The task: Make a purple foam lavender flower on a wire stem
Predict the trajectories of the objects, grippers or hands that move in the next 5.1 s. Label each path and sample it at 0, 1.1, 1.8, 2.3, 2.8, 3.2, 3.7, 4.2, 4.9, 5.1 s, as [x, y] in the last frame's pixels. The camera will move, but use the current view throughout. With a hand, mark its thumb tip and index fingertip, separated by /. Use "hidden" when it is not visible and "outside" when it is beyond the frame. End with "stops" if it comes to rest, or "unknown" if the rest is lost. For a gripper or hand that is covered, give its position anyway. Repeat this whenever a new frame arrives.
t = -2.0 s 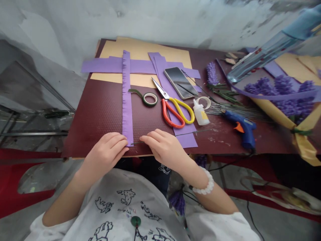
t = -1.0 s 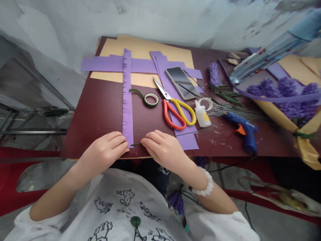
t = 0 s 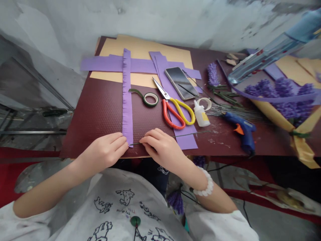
thin dark green wire stem: [165, 139] [167, 135] [169, 130] [168, 130] [163, 130] [164, 130] [163, 133] stops
left hand: [126, 148]/[127, 150] [125, 143]/[127, 146] [121, 155]/[130, 146] [123, 155]/[130, 145] [123, 155]/[130, 145] [124, 152]/[129, 144] [126, 142]/[127, 143] [126, 141]/[127, 141] stops
right hand: [145, 143]/[140, 145] [134, 144]/[141, 147] [134, 142]/[142, 142] [137, 140]/[139, 140] [138, 148]/[132, 146] [133, 143]/[134, 145] [134, 140]/[135, 143] [135, 137]/[134, 139] [132, 142]/[131, 143] [130, 137]/[131, 140]

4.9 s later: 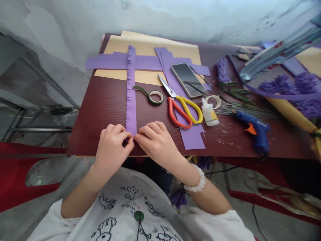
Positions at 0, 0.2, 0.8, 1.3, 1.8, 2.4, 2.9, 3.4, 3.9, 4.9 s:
right hand: [136, 140]/[136, 141] [135, 135]/[135, 138] [136, 138]/[136, 140] [135, 136]/[136, 140] [135, 137]/[134, 139] [137, 138]/[135, 140] [136, 132]/[135, 136] [142, 133]/[140, 135] [137, 132]/[134, 135] [134, 135]/[132, 139]

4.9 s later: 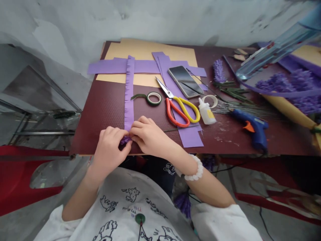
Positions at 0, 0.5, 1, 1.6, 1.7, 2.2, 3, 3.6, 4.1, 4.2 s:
right hand: [133, 135]/[132, 139] [134, 140]/[133, 140] [134, 135]/[133, 139] [152, 94]/[149, 91] [151, 100]/[146, 98] [134, 137]/[133, 140] [138, 148]/[136, 133] [131, 138]/[131, 141] stops

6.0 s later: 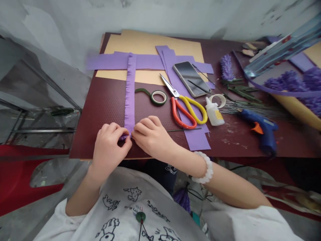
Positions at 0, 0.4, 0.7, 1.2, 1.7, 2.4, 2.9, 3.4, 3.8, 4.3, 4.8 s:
fringed purple foam strip: [130, 97] [129, 100] [129, 100] [129, 100] [129, 101] [130, 100] [130, 99] [129, 99] [125, 103] stops
thin dark green wire stem: [166, 132] [165, 134] [166, 134] [164, 134] [162, 137] [162, 136] [162, 134] [161, 133] [160, 136] [153, 138] [153, 136]
left hand: [126, 135]/[128, 136] [124, 143]/[126, 141] [124, 139]/[126, 138] [123, 139]/[125, 138] [122, 140]/[124, 139] [122, 139]/[125, 138] [123, 137]/[125, 133] [123, 133]/[124, 133] [121, 142]/[122, 137] [120, 142]/[122, 143] [121, 143]/[124, 146]
right hand: [133, 135]/[134, 137] [134, 137]/[132, 141] [132, 138]/[133, 140] [129, 139]/[129, 140] [131, 142]/[129, 143] [130, 139]/[130, 140] [130, 133]/[129, 137] [130, 136]/[129, 137] [124, 139]/[126, 142] [133, 114]/[130, 112] [122, 97]/[128, 95]

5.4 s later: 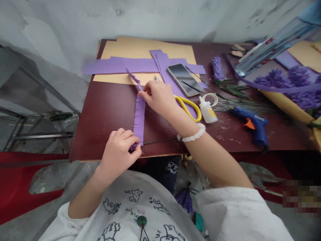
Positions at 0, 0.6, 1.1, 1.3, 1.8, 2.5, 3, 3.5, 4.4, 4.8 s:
dark green floral tape roll: [153, 98] [153, 97] [184, 96] stops
left hand: [137, 143]/[139, 146] [137, 143]/[138, 146] [136, 143]/[138, 145] [137, 143]/[138, 146] [137, 143]/[138, 146] [138, 144]/[138, 147] [138, 144]/[138, 146] [136, 144]/[138, 144] [137, 138]/[139, 138] [137, 138]/[138, 138]
right hand: [142, 93]/[143, 93] [156, 105]/[155, 102] [181, 95]/[181, 98] [167, 93]/[166, 94] [139, 87]/[141, 86] [147, 140]/[146, 140] [144, 146]/[141, 146] [142, 142]/[142, 144] [144, 137]/[141, 140] [145, 138]/[140, 140]

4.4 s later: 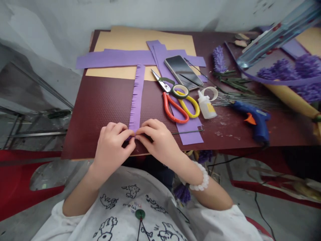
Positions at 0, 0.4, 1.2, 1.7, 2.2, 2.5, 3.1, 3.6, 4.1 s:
left hand: [131, 136]/[133, 136] [131, 136]/[132, 135] [129, 140]/[131, 141] [128, 140]/[130, 137] [128, 138]/[129, 138] [128, 138]/[129, 135] [128, 134]/[129, 134] [127, 133]/[129, 132] [127, 131]/[128, 131]
right hand: [138, 135]/[136, 137] [139, 135]/[135, 137] [137, 143]/[135, 144] [134, 139]/[133, 143] [135, 141]/[133, 142] [135, 135]/[133, 140] [136, 137]/[134, 139] [135, 131]/[132, 134] [134, 132]/[134, 135]

